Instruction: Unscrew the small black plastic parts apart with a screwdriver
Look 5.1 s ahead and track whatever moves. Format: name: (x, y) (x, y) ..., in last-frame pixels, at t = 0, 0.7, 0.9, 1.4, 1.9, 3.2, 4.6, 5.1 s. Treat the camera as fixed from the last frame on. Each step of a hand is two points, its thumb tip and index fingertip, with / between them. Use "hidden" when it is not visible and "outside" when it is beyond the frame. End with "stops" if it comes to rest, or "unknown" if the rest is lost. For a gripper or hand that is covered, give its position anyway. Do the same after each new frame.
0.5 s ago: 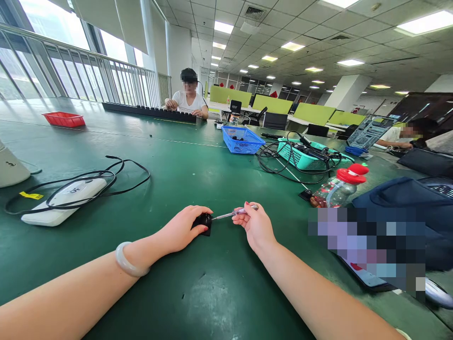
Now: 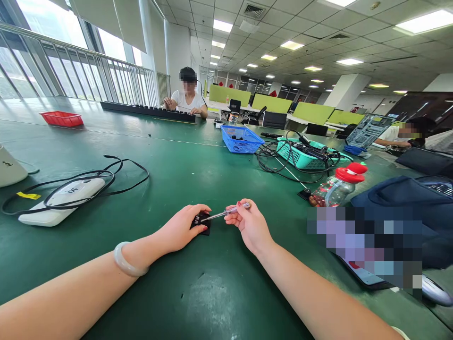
clear-handled screwdriver: (228, 212) (239, 213) (240, 211) (235, 213) (244, 213) (233, 215) (231, 217) (224, 215)
left hand: (205, 225)/(210, 213) (210, 238)/(216, 213) (210, 226)/(212, 212) (205, 233)/(215, 216) (208, 229)/(214, 209) (204, 227)/(212, 210) (207, 228)/(212, 213) (206, 224)/(213, 213)
right hand: (236, 199)/(241, 205) (245, 204)/(248, 205) (245, 205)/(245, 204) (236, 208)/(238, 206) (247, 206)/(249, 203) (234, 214)/(236, 203) (235, 218)/(234, 208) (226, 216)/(227, 213)

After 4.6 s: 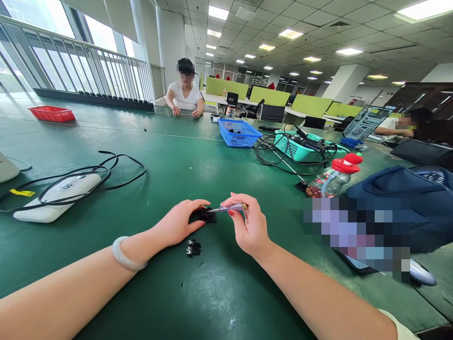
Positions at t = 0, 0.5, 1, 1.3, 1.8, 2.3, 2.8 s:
clear-handled screwdriver: (229, 209) (222, 207) (240, 201) (240, 197) (234, 207) (236, 208) (237, 202)
flat black plastic cover: hidden (201, 210) (206, 203) (190, 197) hidden hidden hidden
left hand: (205, 221)/(210, 206) (205, 217)/(211, 206) (202, 208)/(209, 200) (187, 199)/(190, 185) (204, 213)/(207, 198) (207, 219)/(207, 210) (204, 214)/(207, 211)
right hand: (233, 209)/(231, 200) (224, 208)/(225, 206) (242, 202)/(244, 199) (242, 196)/(244, 193) (235, 203)/(237, 200) (238, 198)/(240, 196) (245, 187)/(247, 190)

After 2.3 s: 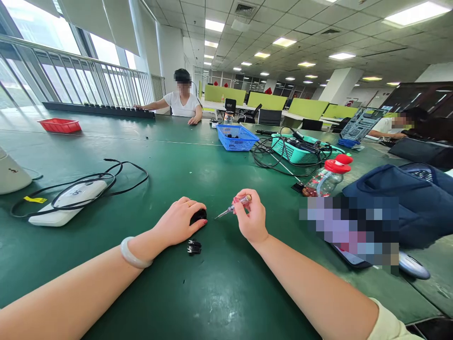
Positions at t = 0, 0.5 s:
right hand: (235, 198)/(237, 196) (242, 188)/(244, 191)

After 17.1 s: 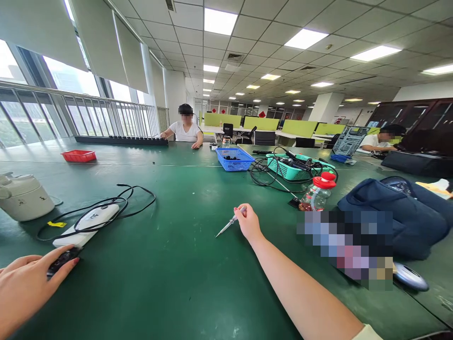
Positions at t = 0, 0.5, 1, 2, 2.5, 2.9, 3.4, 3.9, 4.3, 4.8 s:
clear-handled screwdriver: (231, 222) (231, 223) (232, 220) (234, 215) (229, 220) (229, 221) (228, 225) (221, 240) stops
black plastic assembly: hidden hidden (137, 251) (207, 227) stops

